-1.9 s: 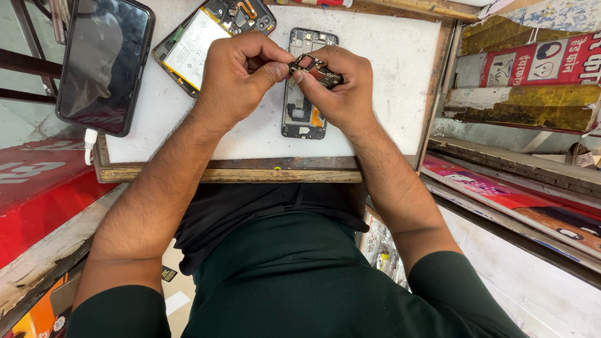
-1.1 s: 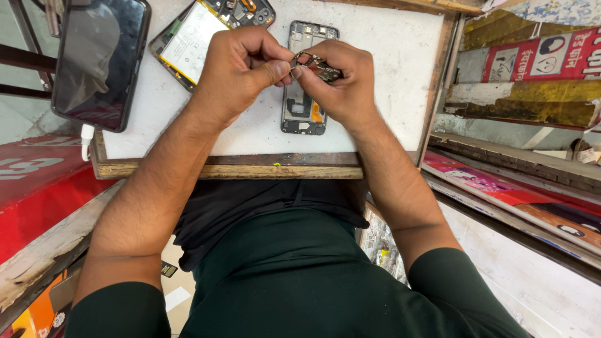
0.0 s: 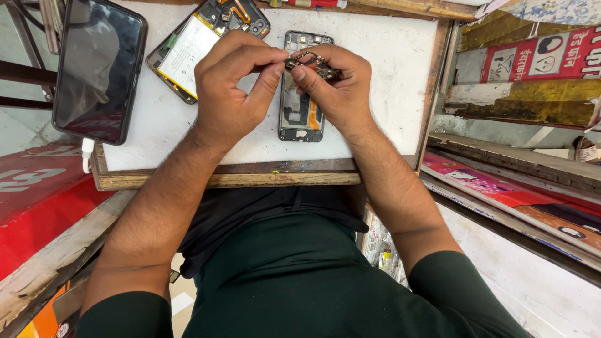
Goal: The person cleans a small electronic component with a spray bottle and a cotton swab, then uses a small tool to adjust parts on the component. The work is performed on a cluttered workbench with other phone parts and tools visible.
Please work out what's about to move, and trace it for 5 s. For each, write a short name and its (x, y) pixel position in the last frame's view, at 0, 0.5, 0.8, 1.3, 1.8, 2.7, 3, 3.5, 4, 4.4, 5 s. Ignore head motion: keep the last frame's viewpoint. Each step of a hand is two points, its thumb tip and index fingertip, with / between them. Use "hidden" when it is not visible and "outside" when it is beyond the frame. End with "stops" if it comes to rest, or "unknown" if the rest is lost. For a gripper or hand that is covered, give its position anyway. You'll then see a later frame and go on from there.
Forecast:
small phone circuit board: (315, 65) (314, 65) (312, 65) (309, 67) (310, 72) (315, 61) (319, 56) (317, 44) (276, 84) (270, 80) (263, 85)
left hand: (283, 62)/(284, 54) (282, 62)/(283, 55) (282, 63)/(282, 57) (280, 63)/(280, 62) (280, 70)/(281, 65) (284, 62)/(284, 53) (246, 28)/(239, 24) outside (277, 108)/(268, 62) (273, 100)/(248, 60) (275, 104)/(247, 65)
right hand: (297, 71)/(298, 61) (296, 70)/(299, 61) (295, 71)/(297, 61) (288, 71)/(293, 67) (288, 75)/(294, 68) (294, 68)/(298, 60) (309, 57)/(306, 53) (324, 40)/(310, 32) (292, 64)/(271, 68) (294, 61)/(276, 50) (276, 77)/(258, 62)

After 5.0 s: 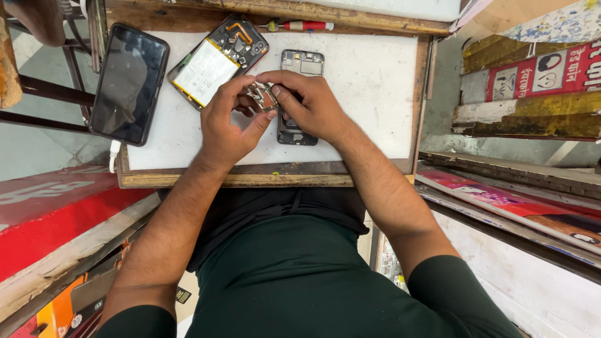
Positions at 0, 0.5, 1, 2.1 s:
small phone circuit board: (264, 96) (270, 85) stops
right hand: (275, 89)/(260, 77) (292, 75)/(284, 56) (298, 70)/(285, 54) (299, 76)/(288, 61)

